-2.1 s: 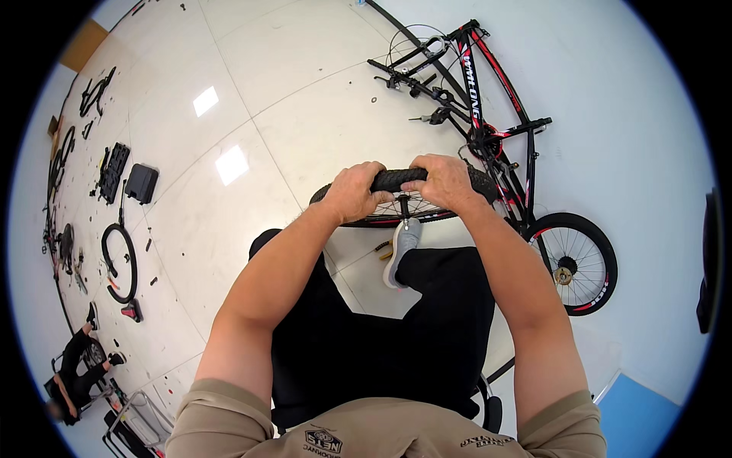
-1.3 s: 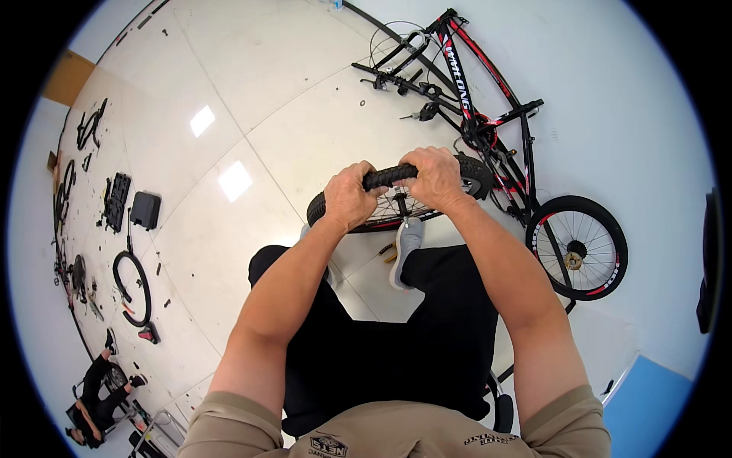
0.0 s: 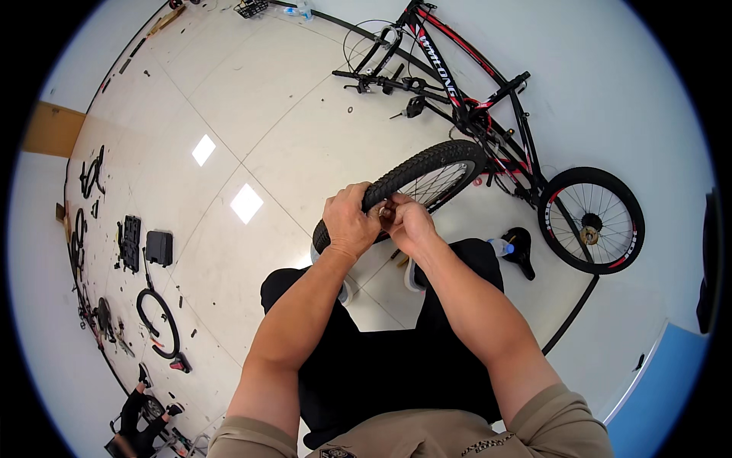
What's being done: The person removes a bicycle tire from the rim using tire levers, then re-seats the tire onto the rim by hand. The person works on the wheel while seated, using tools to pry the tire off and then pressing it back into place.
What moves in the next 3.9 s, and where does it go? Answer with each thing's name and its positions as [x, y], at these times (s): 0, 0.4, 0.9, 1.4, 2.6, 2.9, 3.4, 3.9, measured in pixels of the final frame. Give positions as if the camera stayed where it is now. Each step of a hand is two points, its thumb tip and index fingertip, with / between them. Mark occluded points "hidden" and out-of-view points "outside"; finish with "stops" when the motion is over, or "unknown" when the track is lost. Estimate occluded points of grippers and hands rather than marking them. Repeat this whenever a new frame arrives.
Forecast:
bicycle front wheel with black knobby tire: [400, 199] [402, 200] [383, 177] [371, 158] [384, 206] [379, 219] stops
yellow-handled pliers: [399, 256] [399, 256] [399, 256] [414, 260] [397, 253] [366, 270] stops
left hand: [381, 204]/[368, 185] [386, 206]/[368, 186] [359, 186]/[345, 175] [340, 177]/[324, 169] [361, 235]/[353, 228] [352, 267]/[343, 254] stops
right hand: [392, 218]/[384, 194] [390, 217]/[378, 192] [414, 256]/[412, 258] [404, 267]/[412, 275] [393, 261]/[386, 263] [364, 275]/[356, 281] stops

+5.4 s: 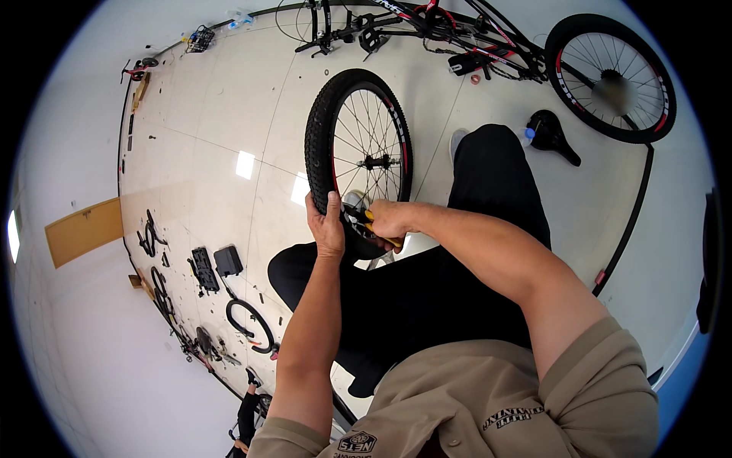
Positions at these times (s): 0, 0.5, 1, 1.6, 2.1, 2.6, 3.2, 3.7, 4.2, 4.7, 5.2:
bicycle front wheel with black knobby tire: [364, 163] [365, 162] [363, 160] [360, 150] [375, 132] [378, 123] [378, 125] [382, 123] [380, 125] [374, 127] [378, 131]
yellow-handled pliers: [368, 220] [375, 212] [376, 203] [367, 143] [359, 110] [354, 85] [336, 107] [336, 106] [333, 109] [353, 80] [377, 172]
left hand: [331, 190]/[328, 190] [336, 190]/[329, 187] [327, 185]/[327, 182] [346, 167]/[332, 160] [361, 158]/[353, 122] [340, 154]/[313, 132] [339, 149]/[322, 128] [340, 146]/[322, 129] [342, 153]/[331, 143] [341, 148]/[320, 128] [342, 155]/[319, 140]
right hand: [377, 230]/[377, 238] [385, 222]/[382, 227] [380, 215]/[377, 213] [355, 165]/[363, 153] [365, 129]/[352, 93] [356, 105]/[351, 75] [354, 115]/[338, 98] [351, 116]/[336, 98] [353, 121]/[333, 101] [346, 96]/[351, 80] [376, 176]/[368, 177]

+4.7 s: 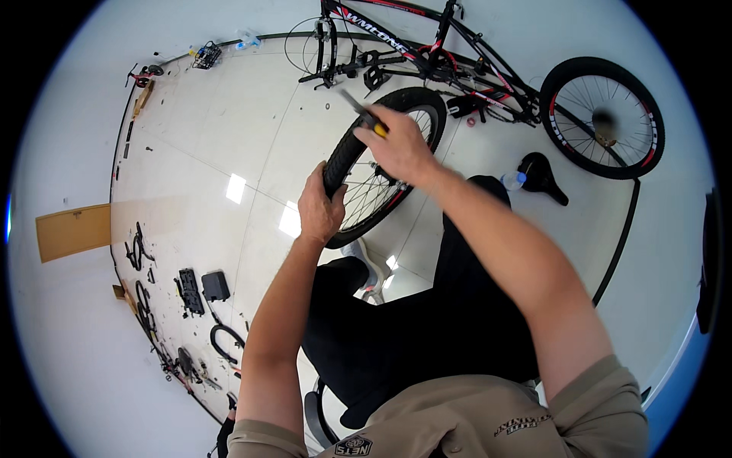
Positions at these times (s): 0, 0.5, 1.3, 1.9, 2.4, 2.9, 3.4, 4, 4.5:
yellow-handled pliers: [368, 119] [379, 210] [356, 211] [356, 210] [351, 205] [351, 204] [359, 196] [393, 186] [395, 200]
left hand: [347, 184]/[329, 162] [347, 191]/[326, 174] [340, 194]/[320, 181] [340, 190]/[320, 181] [336, 191]/[322, 191] [337, 193]/[321, 186] [350, 189]/[329, 180] [354, 186]/[334, 173] [361, 229]/[340, 222]
right hand: [360, 135]/[365, 119] [378, 214]/[369, 214] [355, 210]/[346, 212] [355, 212]/[346, 211] [354, 211]/[342, 209] [354, 213]/[343, 211] [355, 206]/[351, 203] [382, 196]/[382, 198] [378, 191]/[383, 185]

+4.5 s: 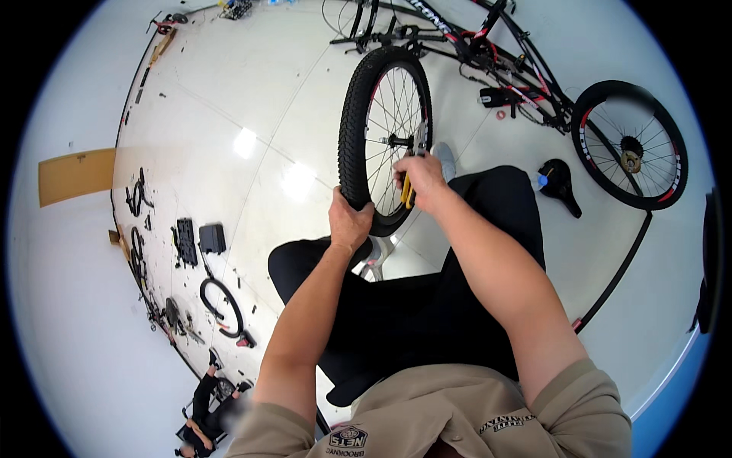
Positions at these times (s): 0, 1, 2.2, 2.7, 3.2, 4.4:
bicycle front wheel with black knobby tire: [388, 141] [398, 141] [398, 151] [394, 151] [403, 151] [406, 162]
yellow-handled pliers: [412, 177] [401, 134] [411, 132] [407, 130] [413, 136] [411, 161]
left hand: [371, 201]/[350, 191] [376, 154]/[375, 113] [383, 162]/[384, 124] [382, 165]/[359, 121] [382, 188]/[351, 156] [388, 191]/[371, 176]
right hand: [396, 164]/[401, 160] [408, 118]/[386, 102] [423, 130]/[397, 114] [419, 134]/[402, 117] [427, 135]/[413, 123] [426, 153]/[412, 144]

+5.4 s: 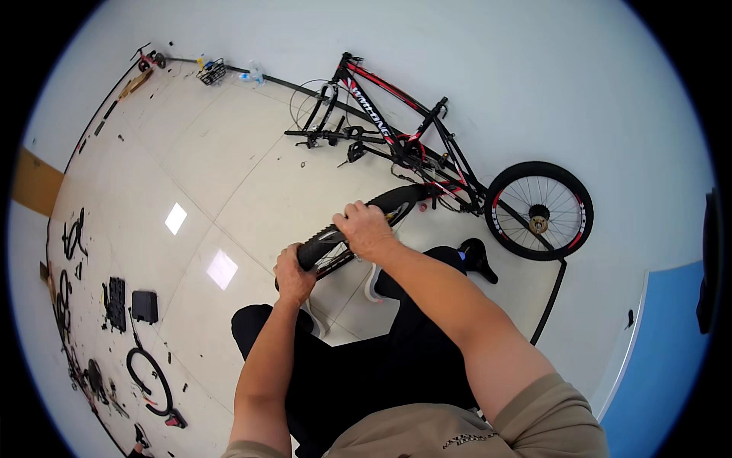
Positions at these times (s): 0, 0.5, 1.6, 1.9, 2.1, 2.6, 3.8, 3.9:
bicycle front wheel with black knobby tire: [349, 237] [337, 238] [331, 243] [337, 240] [333, 238] [316, 248] [319, 259] [320, 258]
yellow-handled pliers: [337, 237] [310, 240] [521, 381] [510, 371] [497, 358] [548, 370] [599, 395] [599, 395]
left hand: [313, 266]/[301, 245] [307, 257]/[285, 229] [292, 254]/[268, 225] [325, 238]/[303, 203] [305, 231]/[284, 205] [297, 227]/[277, 208] [295, 248]/[292, 225] [294, 249]/[292, 228]
right hand: [350, 230]/[344, 223] [315, 234]/[310, 224] [512, 378]/[514, 380] [495, 375]/[498, 373] [481, 367]/[489, 359] [530, 361]/[530, 367] [551, 336]/[558, 327] [546, 325]/[552, 316]

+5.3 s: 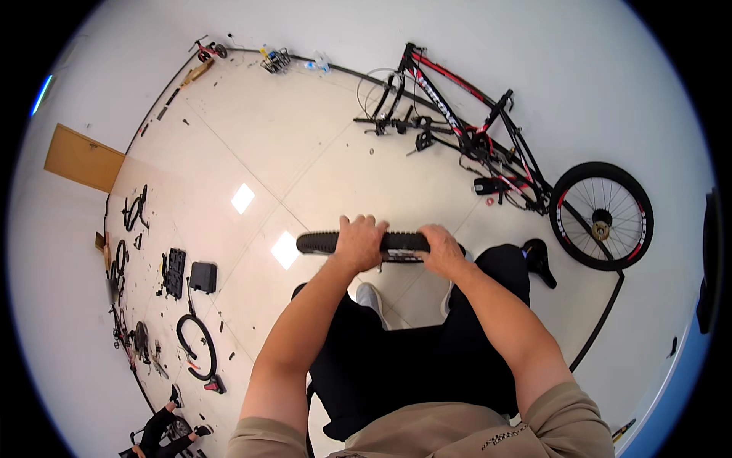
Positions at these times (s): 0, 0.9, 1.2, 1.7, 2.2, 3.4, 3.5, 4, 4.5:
bicycle front wheel with black knobby tire: [381, 246] [363, 250] [364, 249] [364, 250] [359, 252] [366, 253] [366, 254] [367, 254] [373, 247]
left hand: [382, 252]/[381, 229] [370, 239]/[370, 233] [374, 237]/[373, 228] [366, 247]/[363, 234] [361, 256]/[353, 243] [350, 257]/[346, 246] [351, 257]/[347, 246] [348, 257]/[350, 245] [349, 246]/[350, 235]
right hand: [417, 254]/[418, 236] [414, 234]/[406, 225] [417, 233]/[410, 221] [405, 239]/[399, 228] [393, 246]/[390, 236] [370, 262]/[379, 248] [371, 262]/[380, 248] [373, 263]/[380, 251] [374, 255]/[381, 243]

